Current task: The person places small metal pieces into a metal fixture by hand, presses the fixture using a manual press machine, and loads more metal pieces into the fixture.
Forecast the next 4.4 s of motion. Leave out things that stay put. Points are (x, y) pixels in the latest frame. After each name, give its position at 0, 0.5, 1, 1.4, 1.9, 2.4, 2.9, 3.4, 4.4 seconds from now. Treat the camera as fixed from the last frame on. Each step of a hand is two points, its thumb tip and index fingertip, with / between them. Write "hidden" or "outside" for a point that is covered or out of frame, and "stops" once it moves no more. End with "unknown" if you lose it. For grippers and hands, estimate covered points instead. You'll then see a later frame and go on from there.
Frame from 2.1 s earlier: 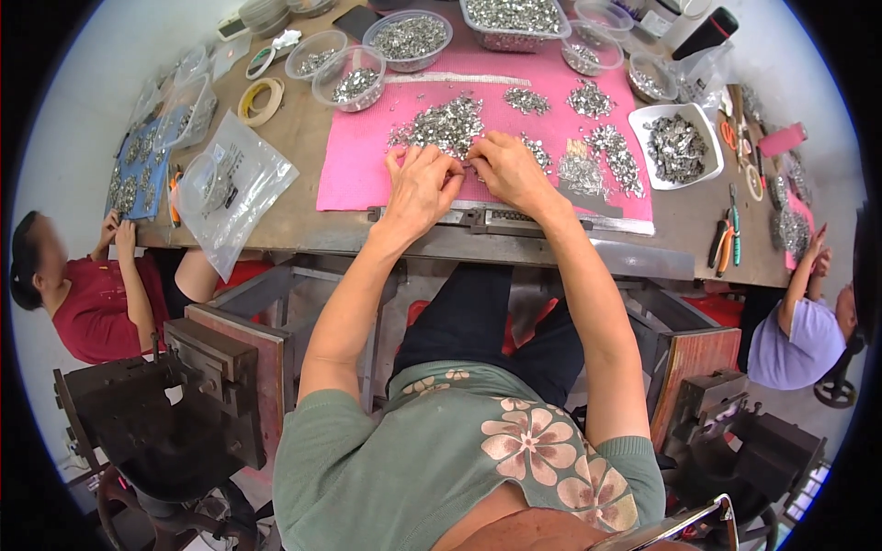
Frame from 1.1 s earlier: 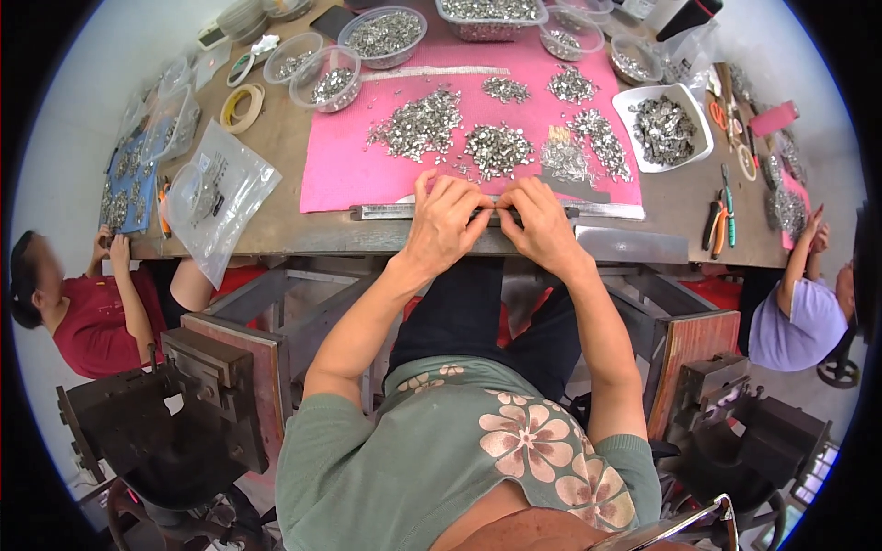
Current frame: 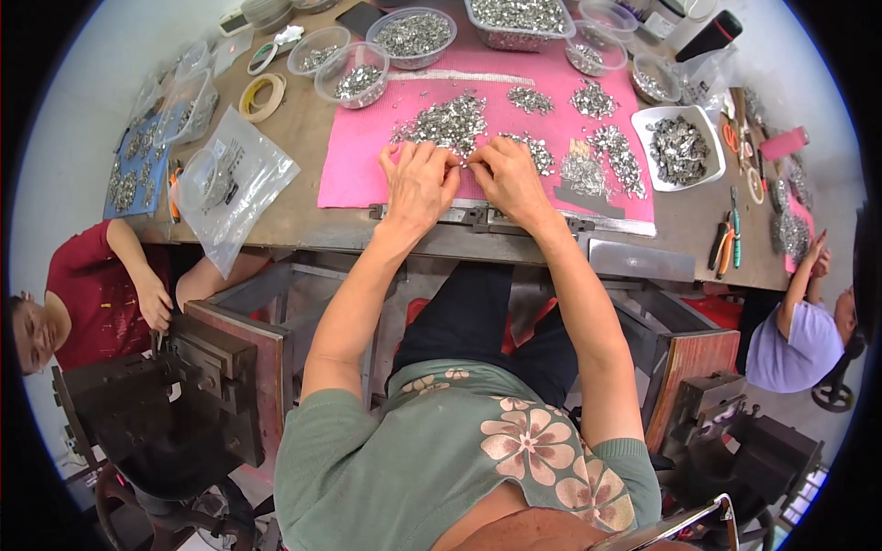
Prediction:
left hand: (453, 169)/(452, 161) (445, 169)/(443, 165) (489, 205)/(488, 200) (512, 216)/(511, 212) (502, 217)/(503, 209) (477, 196)/(483, 185) (444, 170)/(445, 164) (455, 166)/(452, 159) (521, 218)/(519, 212)
right hand: (472, 167)/(474, 163) (467, 166)/(471, 160) (499, 165)/(504, 161) (532, 196)/(531, 193) (536, 203)/(540, 200) (530, 224)/(532, 218) (478, 195)/(476, 187) (493, 166)/(497, 162) (545, 220)/(549, 214)

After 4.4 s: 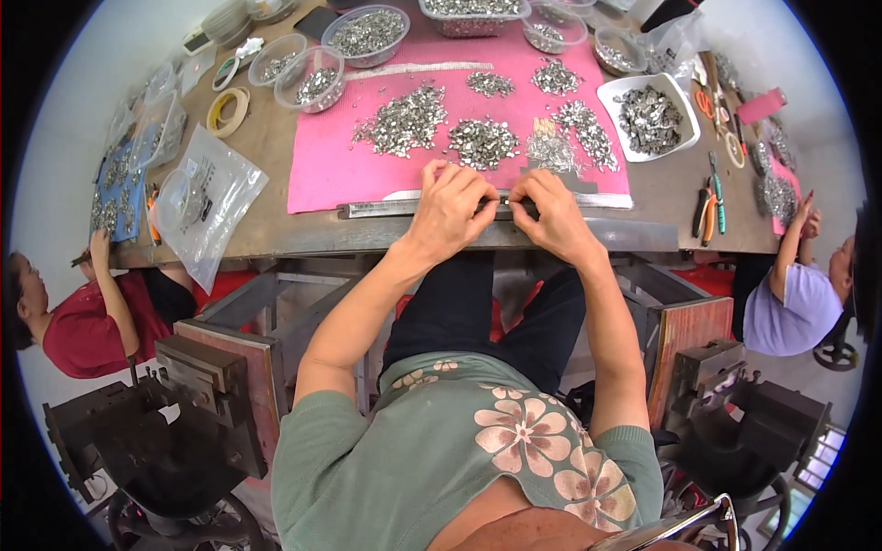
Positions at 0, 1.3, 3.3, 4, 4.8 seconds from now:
left hand: (491, 204)/(488, 197) (420, 156)/(412, 151) (455, 221)/(444, 204) (451, 193)/(443, 162) (446, 178)/(445, 171)
right hand: (516, 203)/(519, 196) (434, 156)/(441, 150) (536, 223)/(546, 200) (503, 169)/(500, 161) (522, 173)/(517, 165)

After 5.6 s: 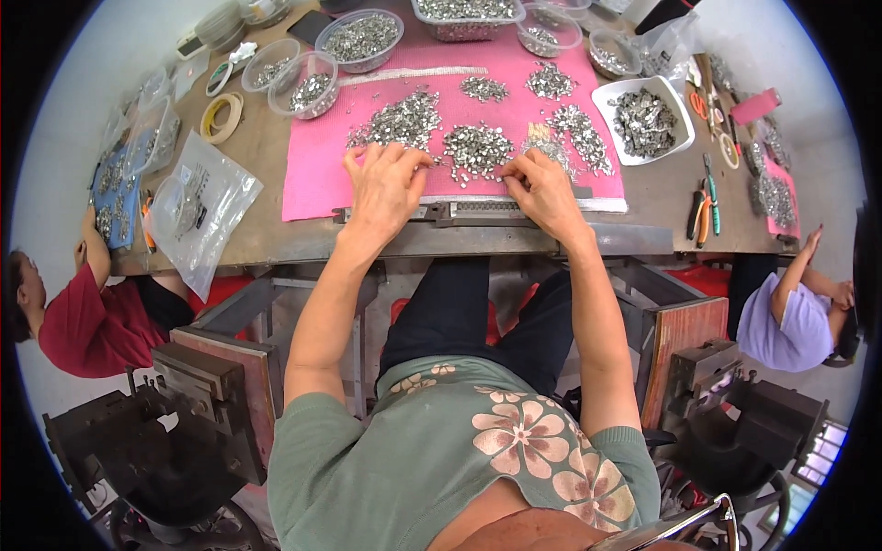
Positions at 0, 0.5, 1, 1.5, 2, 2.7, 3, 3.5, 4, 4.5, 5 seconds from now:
left hand: (428, 171)/(426, 165) (447, 176)/(445, 172) (448, 180)/(442, 175) (446, 183)/(442, 177) (451, 210)/(450, 200) (455, 202)/(453, 194) (464, 205)/(456, 193) (461, 199)/(457, 191) (486, 205)/(469, 188) (457, 179)/(448, 176) (451, 175)/(443, 175)
right hand: (509, 176)/(506, 170) (507, 176)/(506, 172) (479, 204)/(481, 199) (470, 189)/(473, 184) (479, 202)/(481, 197) (466, 177)/(469, 175) (476, 181)/(478, 176) (485, 208)/(487, 200) (500, 178)/(501, 172) (500, 182)/(505, 177) (491, 197)/(496, 191)

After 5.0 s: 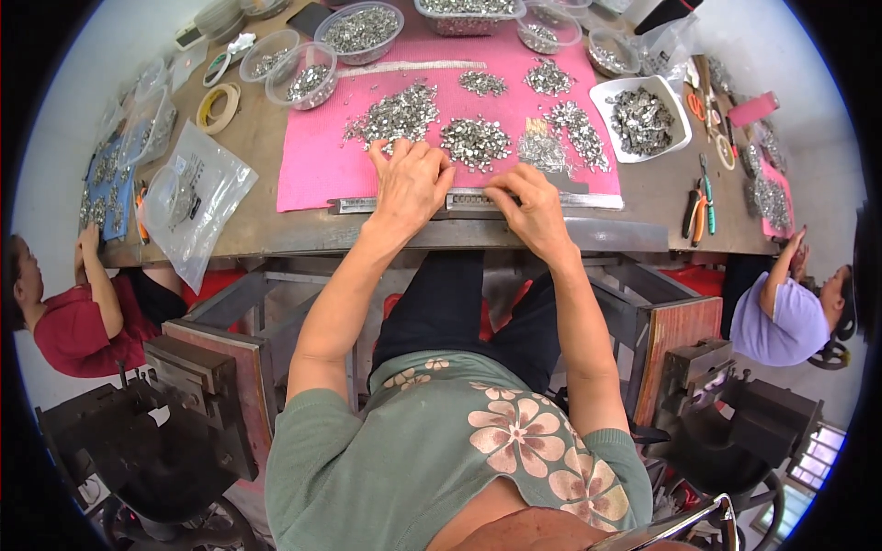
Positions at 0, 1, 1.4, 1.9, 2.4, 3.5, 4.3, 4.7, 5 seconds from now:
left hand: (448, 168)/(440, 168) (454, 168)/(447, 167) (456, 171)/(451, 167) (489, 200)/(489, 194) (461, 196)/(472, 178) (462, 184)/(461, 179) (504, 200)/(500, 193) (505, 196)/(503, 187) (504, 196)/(496, 182)
right hand: (488, 191)/(493, 185) (484, 170)/(492, 169) (504, 193)/(507, 189) (510, 159)/(508, 146) (526, 182)/(521, 174) (507, 163)/(512, 161) (510, 164)/(513, 157) (513, 159)/(519, 154) (528, 199)/(532, 196)

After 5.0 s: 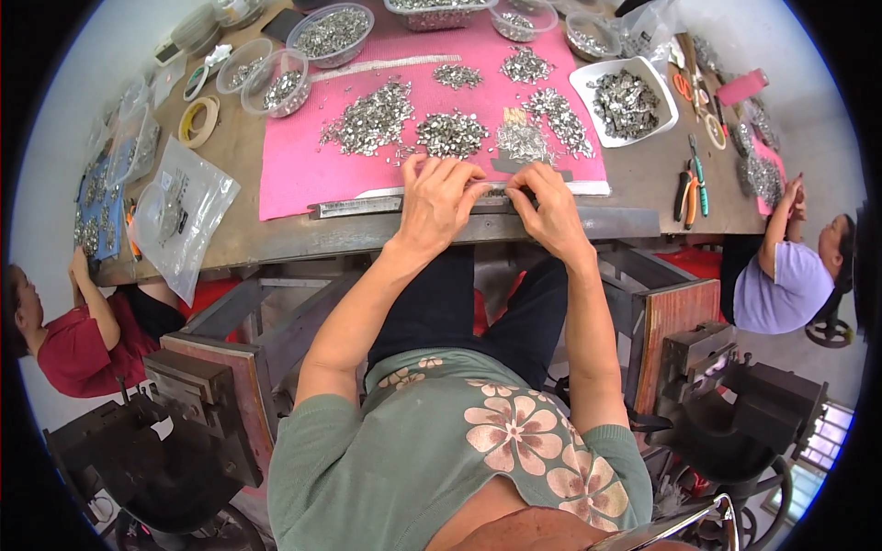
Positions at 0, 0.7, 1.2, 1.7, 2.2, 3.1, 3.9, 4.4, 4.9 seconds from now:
long dark metal fixture with sliding bar: (438, 204) (432, 203) (482, 200) (484, 212) (469, 207) stops
left hand: (486, 189)/(476, 176) (347, 217)/(332, 198) (442, 228)/(444, 197) (462, 219)/(467, 195) (465, 100)/(469, 80) (466, 77)/(464, 72) (477, 172)/(477, 170) (486, 198)/(485, 194) (489, 204)/(490, 198)
right hand: (510, 191)/(515, 188) (495, 192)/(504, 181) (530, 186)/(537, 177) (523, 220)/(523, 216) (531, 88)/(532, 84) (521, 124)/(520, 119) (507, 205)/(505, 196) (523, 208)/(523, 189) (533, 197)/(532, 183)

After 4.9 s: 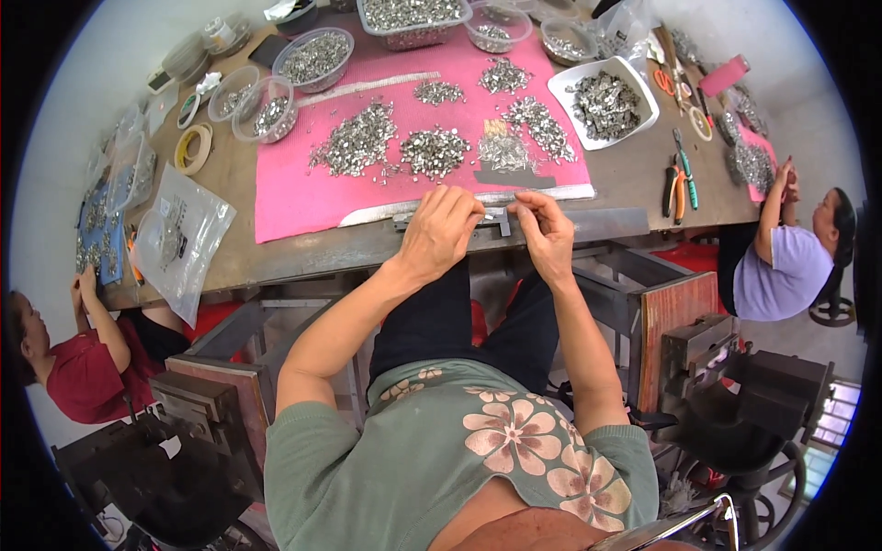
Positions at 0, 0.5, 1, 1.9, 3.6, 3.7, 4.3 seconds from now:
left hand: (475, 217)/(475, 211) (476, 205)/(471, 199) (440, 105)/(425, 104) (469, 186)/(469, 184) (467, 224)/(464, 217) (467, 223)/(463, 215) (479, 183)/(483, 177)
right hand: (519, 207)/(517, 194) (483, 115)/(484, 108) (472, 118)/(480, 117) (479, 218)/(482, 212) (490, 216)/(496, 212) (489, 215)/(494, 212) (486, 220)/(485, 213)

